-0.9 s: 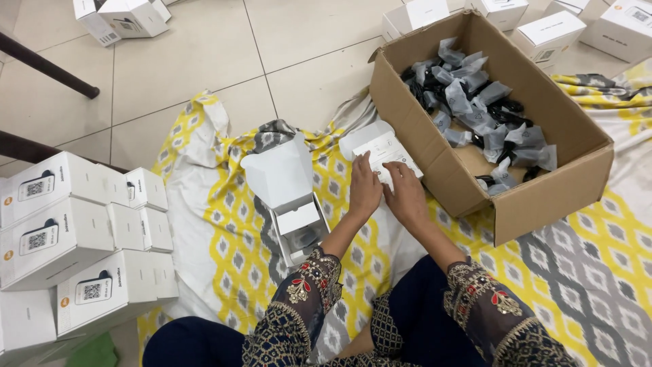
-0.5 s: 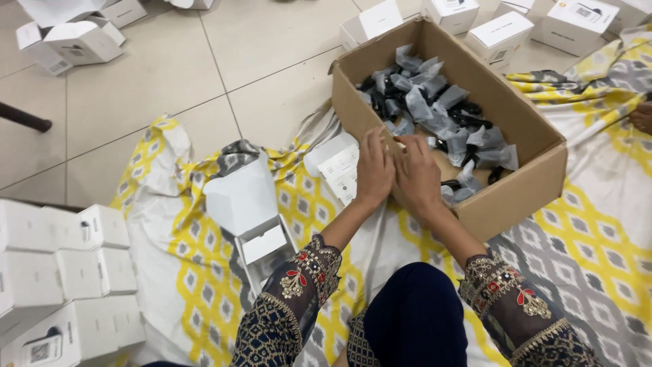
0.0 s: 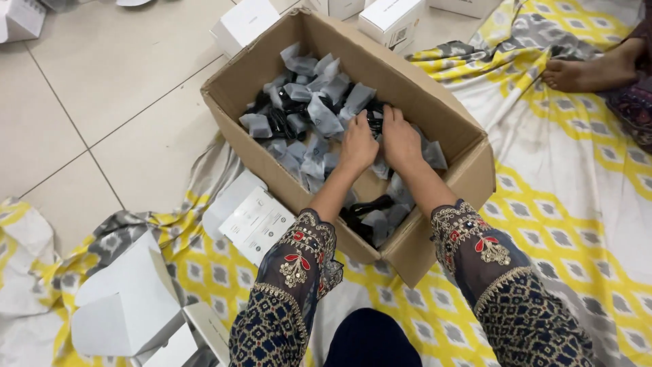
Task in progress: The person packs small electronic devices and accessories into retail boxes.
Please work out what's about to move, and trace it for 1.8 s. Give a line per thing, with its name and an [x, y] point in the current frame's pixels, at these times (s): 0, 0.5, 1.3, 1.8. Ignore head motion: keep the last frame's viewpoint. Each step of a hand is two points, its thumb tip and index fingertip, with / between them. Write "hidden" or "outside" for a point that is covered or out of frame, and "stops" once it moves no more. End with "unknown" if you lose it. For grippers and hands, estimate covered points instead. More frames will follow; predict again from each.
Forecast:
coiled black cable: [375, 121] [359, 157] [187, 366] outside
left hand: [368, 135]/[362, 111] [362, 163]/[360, 150] [194, 366]/[191, 351] [182, 366]/[176, 362]
right hand: [386, 132]/[388, 107] [366, 158]/[363, 153] outside/[193, 357] [210, 345]/[200, 339]

